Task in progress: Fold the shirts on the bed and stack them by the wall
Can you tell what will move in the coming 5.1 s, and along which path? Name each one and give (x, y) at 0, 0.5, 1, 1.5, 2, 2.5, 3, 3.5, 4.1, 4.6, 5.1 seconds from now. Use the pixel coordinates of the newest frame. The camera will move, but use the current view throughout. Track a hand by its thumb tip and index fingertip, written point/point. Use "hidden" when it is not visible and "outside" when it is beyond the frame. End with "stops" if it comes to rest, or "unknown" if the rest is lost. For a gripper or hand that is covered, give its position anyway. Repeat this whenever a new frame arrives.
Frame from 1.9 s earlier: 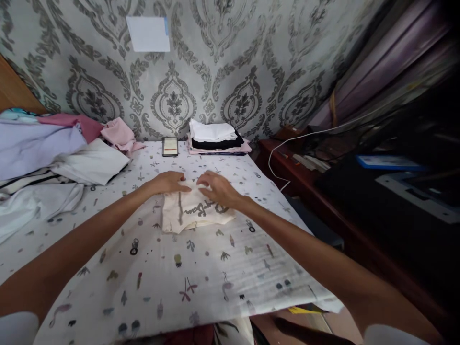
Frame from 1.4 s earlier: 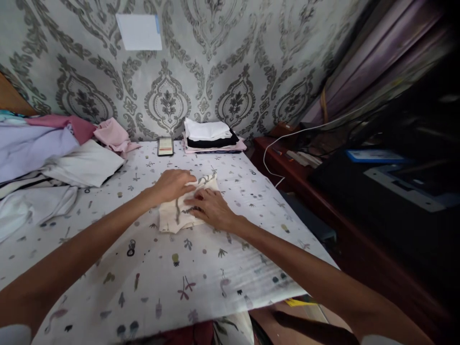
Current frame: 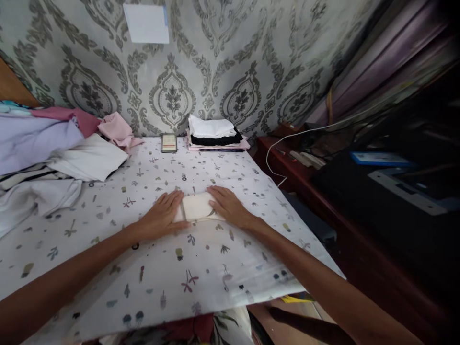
cream shirt with lettering: (196, 207) (200, 200) (202, 176) (211, 114) (207, 120) (208, 120) stops
pink Mickey Mouse T-shirt: (118, 131) (118, 131) (118, 131) (118, 131) (118, 131) (118, 131) (118, 127) (124, 113) (160, 202) (167, 206) (167, 226)
left hand: (191, 219)/(187, 194) (182, 198)/(179, 191) (187, 176)/(184, 169) (182, 174)/(181, 176) (182, 172)/(184, 175) (179, 174)/(178, 177) (108, 124)/(112, 121) (119, 83)/(130, 86) (150, 204)/(158, 200) (114, 221)/(121, 206) (94, 246)/(98, 249)
right hand: (210, 201)/(206, 189) (225, 193)/(228, 190) (225, 170)/(211, 170) (214, 114)/(217, 110) (218, 112)/(217, 111) unknown

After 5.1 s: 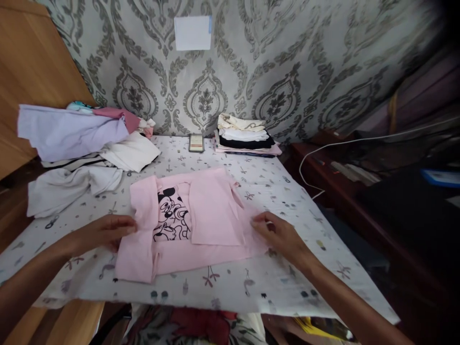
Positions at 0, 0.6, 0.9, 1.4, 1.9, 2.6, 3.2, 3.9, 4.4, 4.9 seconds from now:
pink Mickey Mouse T-shirt: (193, 220) (193, 217) (206, 204) (208, 207) (203, 209) (203, 209) (202, 209) (215, 217) (220, 207) (220, 212)
left hand: (135, 226)/(135, 229) (152, 171)/(149, 170) (163, 165)/(164, 162) (151, 211)/(167, 223) (149, 190)/(156, 191) (202, 170)/(202, 169) (249, 173)/(252, 176) (263, 189)/(266, 182) (248, 235)/(253, 238) (205, 182)/(206, 173)
right hand: (253, 219)/(254, 222) (240, 180)/(242, 181) (254, 180)/(254, 175) (263, 221)/(261, 209) (265, 205)/(260, 201) (254, 181)/(255, 178) (259, 199)/(260, 196) (299, 217)/(291, 209) (270, 221)/(263, 217) (275, 167)/(274, 168)

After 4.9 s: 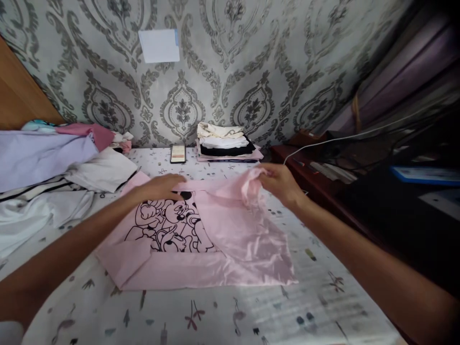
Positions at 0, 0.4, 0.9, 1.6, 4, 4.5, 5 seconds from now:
pink Mickey Mouse T-shirt: (200, 233) (199, 229) (200, 232) (200, 230) (186, 225) (186, 238) (185, 258)
left hand: (184, 198)/(185, 188) (142, 172)/(143, 171) (156, 194)/(156, 184) (175, 187)/(177, 178) unknown
right hand: (253, 177)/(252, 179) (229, 145)/(230, 140) (218, 190)/(214, 183) (196, 184)/(192, 178) (237, 209)/(234, 203) unknown

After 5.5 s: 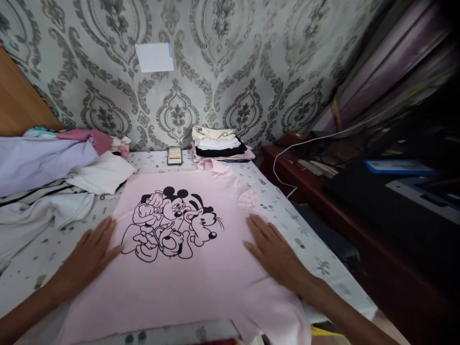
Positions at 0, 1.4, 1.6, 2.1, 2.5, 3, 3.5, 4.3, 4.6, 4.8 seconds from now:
pink Mickey Mouse T-shirt: (187, 244) (197, 232) (199, 233) (198, 232) (192, 233) (190, 234) (187, 235) (183, 247) stops
left hand: (118, 247)/(119, 222) (197, 166)/(196, 165) (203, 164)/(204, 162) (235, 181)/(236, 175) (190, 174)/(192, 168) (151, 176)/(151, 176) (145, 184)/(145, 186) (125, 198)/(130, 198) unknown
right hand: (248, 245)/(246, 221) (218, 148)/(219, 152) (219, 147)/(221, 151) (223, 137)/(224, 142) (226, 138)/(227, 143) (232, 138)/(234, 145) (257, 153)/(254, 161) (265, 220)/(266, 226) (259, 231)/(256, 227) (259, 252)/(253, 236)

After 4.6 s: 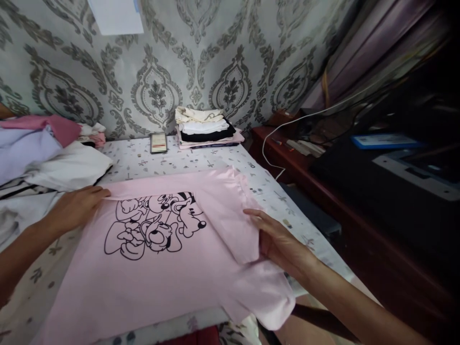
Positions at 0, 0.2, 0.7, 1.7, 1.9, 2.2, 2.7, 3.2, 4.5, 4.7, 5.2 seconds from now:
pink Mickey Mouse T-shirt: (169, 244) (171, 244) (178, 241) (176, 240) (177, 239) (178, 242) (180, 248) (181, 251) (179, 245) stops
right hand: (248, 217)/(245, 212) (248, 238)/(242, 221) (192, 174)/(197, 164) (226, 186)/(221, 183) (227, 183)/(222, 182) (242, 202)/(244, 213) (257, 264)/(251, 268) (250, 273)/(249, 278) (209, 194)/(203, 185) (236, 204)/(229, 193) (307, 310)/(301, 296)

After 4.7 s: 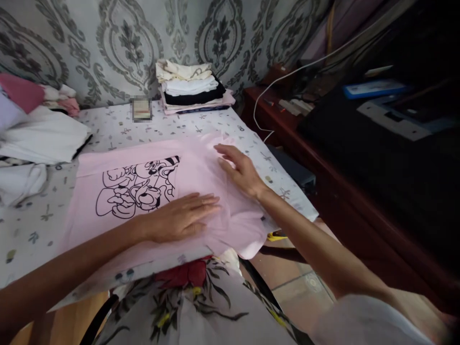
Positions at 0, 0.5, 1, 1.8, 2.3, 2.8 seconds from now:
pink Mickey Mouse T-shirt: (164, 196) (164, 196) (173, 203) (172, 201) (160, 198) (165, 203)
left hand: (208, 229)/(226, 212) (192, 169)/(196, 161) (151, 146)/(151, 147) (103, 168)/(91, 156) (212, 238)/(220, 228) (217, 221)/(217, 223)
right hand: (219, 161)/(213, 153) (276, 240)/(273, 232) (222, 132)/(224, 140) (225, 131)/(224, 132) (291, 244)/(280, 248) (259, 276)/(260, 283)

